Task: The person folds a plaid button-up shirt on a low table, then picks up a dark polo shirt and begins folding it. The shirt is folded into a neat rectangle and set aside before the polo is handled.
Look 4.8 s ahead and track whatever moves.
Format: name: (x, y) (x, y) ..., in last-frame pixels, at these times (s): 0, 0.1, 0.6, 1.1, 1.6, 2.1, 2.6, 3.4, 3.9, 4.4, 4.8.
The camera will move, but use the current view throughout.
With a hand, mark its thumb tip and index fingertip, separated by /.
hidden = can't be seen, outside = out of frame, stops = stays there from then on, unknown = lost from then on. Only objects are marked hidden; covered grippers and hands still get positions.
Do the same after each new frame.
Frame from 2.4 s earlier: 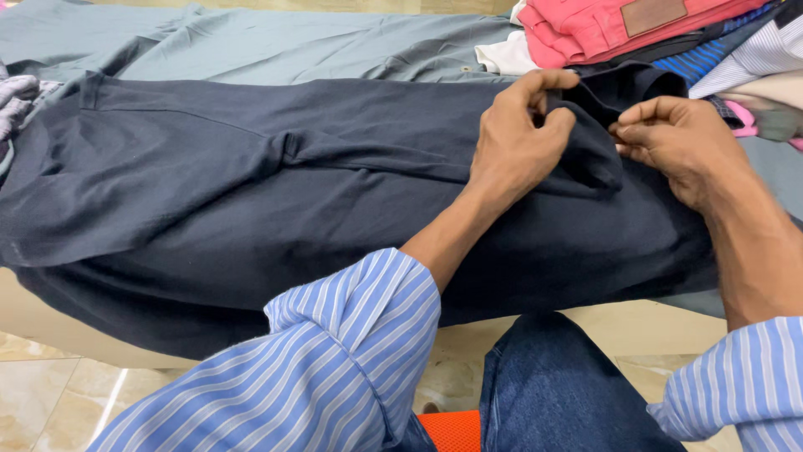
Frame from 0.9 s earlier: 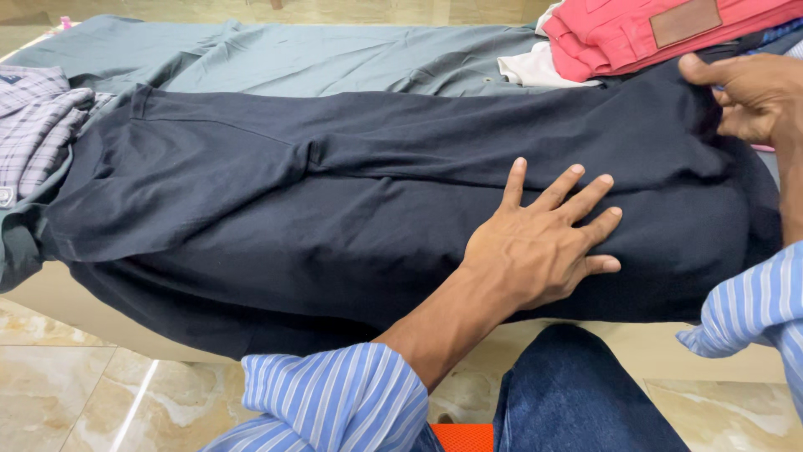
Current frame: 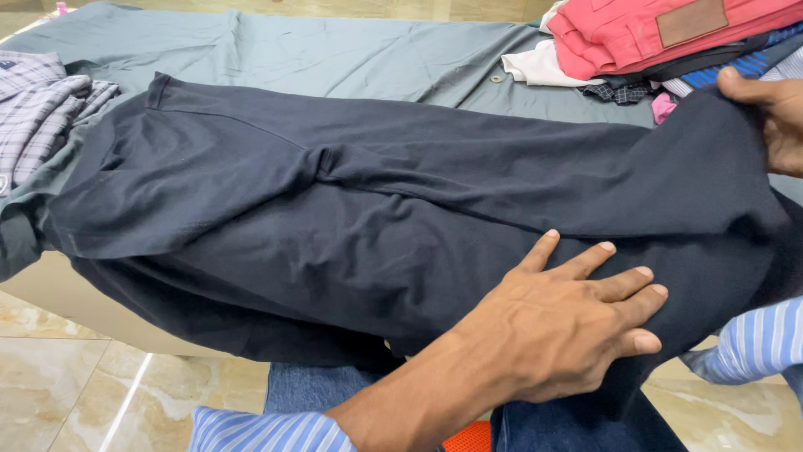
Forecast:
dark navy polo shirt: (408, 226) (405, 228) (405, 223) (407, 222) (408, 222) (407, 218) (403, 215) (413, 216) (425, 219) (427, 235) (417, 233)
left hand: (664, 351)/(669, 288) (659, 319)/(649, 265) (399, 114)/(394, 102) (391, 81)/(387, 82) (413, 86)/(403, 86) (411, 98)/(397, 102) (409, 96)/(395, 100) (371, 98)/(360, 86) (303, 125)/(266, 100) (275, 139)/(221, 111) (175, 122)/(173, 100)
right hand: (724, 78)/(699, 114) (717, 91)/(700, 130) (775, 68)/(725, 94) (735, 97)/(732, 104) (754, 86)/(769, 77) (728, 119)/(760, 155) (705, 127)/(735, 136) (709, 135)/(747, 134) unknown

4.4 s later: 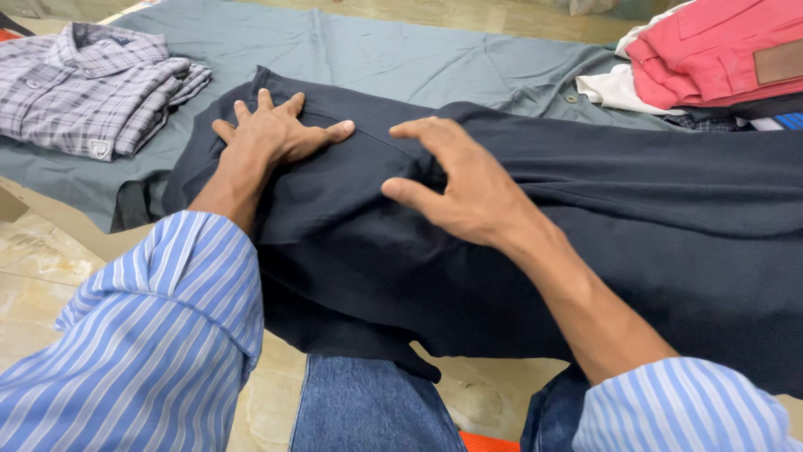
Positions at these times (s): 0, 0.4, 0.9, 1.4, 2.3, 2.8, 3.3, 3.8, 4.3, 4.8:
left hand: (346, 128)/(297, 95) (259, 101)/(257, 80) (233, 121)/(263, 112) (273, 102)/(267, 116) (311, 157)/(307, 128) (266, 67)/(265, 77) (298, 84)/(292, 72) (293, 104)/(297, 104) (303, 123)/(322, 89) (317, 95)/(314, 95)
right hand: (397, 188)/(404, 135) (362, 212)/(353, 171) (354, 161)/(343, 154) (393, 92)/(388, 108) (419, 93)/(404, 107) (413, 96)/(412, 107) (389, 124)/(410, 95) (427, 93)/(431, 107) (402, 131)/(426, 102) (439, 97)/(447, 104)

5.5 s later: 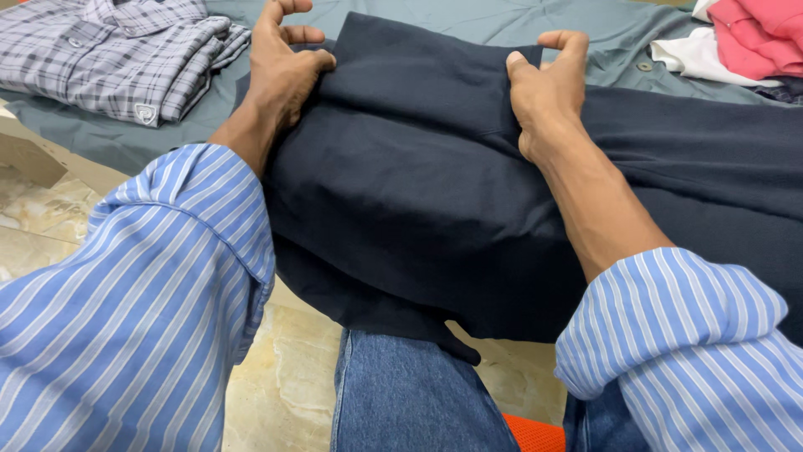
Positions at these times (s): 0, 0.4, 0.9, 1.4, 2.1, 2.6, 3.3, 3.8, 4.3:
dark navy polo shirt: (527, 208) (526, 206) (529, 206) (527, 204) (525, 200) (537, 195) (533, 190) (525, 190) (525, 190)
left hand: (332, 60)/(313, 10) (319, 58)/(311, 28) (306, 63)/(316, 29) (393, 79)/(393, 50) (387, 84)/(386, 57) (386, 82)/(383, 57) (659, 156)/(635, 117) (666, 166)/(631, 120) (679, 162)/(631, 131)
right hand: (508, 63)/(542, 41) (495, 71)/(544, 47) (512, 83)/(556, 44) (433, 122)/(449, 93) (535, 152)/(567, 120) (671, 183)/(716, 154) outside outside outside

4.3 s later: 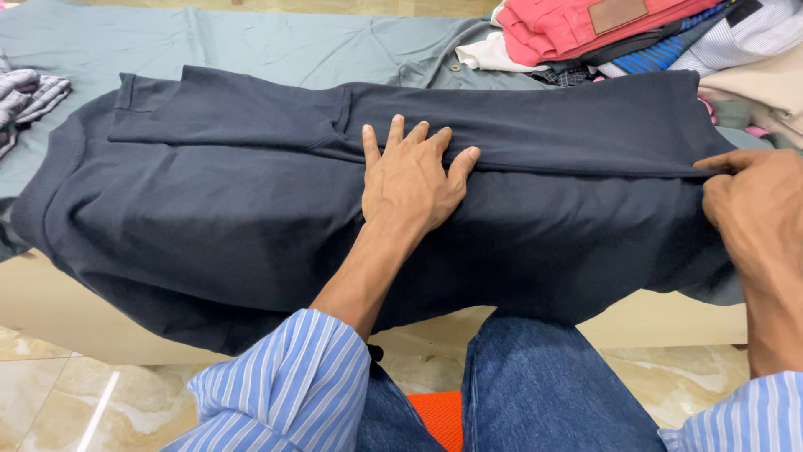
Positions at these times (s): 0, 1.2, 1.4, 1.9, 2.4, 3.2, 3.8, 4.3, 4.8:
dark navy polo shirt: (386, 196) (396, 211) (395, 210) (388, 211) (383, 202) (374, 191) (378, 198) (385, 195) (389, 191)
left hand: (475, 151)/(444, 132) (300, 108)/(294, 95) (286, 111)/(275, 101) (245, 97)/(233, 91) (240, 89)/(224, 61) (504, 132)/(493, 106) (519, 131)/(504, 103) (512, 125)/(499, 105) (267, 74)/(241, 51)
right hand: (723, 182)/(705, 176) (497, 109)/(502, 101) (502, 103)/(514, 101) (501, 82)/(515, 79) (501, 75)/(512, 77) (654, 94)/(709, 92) (690, 48)/(725, 46) (550, 103)/(584, 68) (524, 117)/(543, 106)

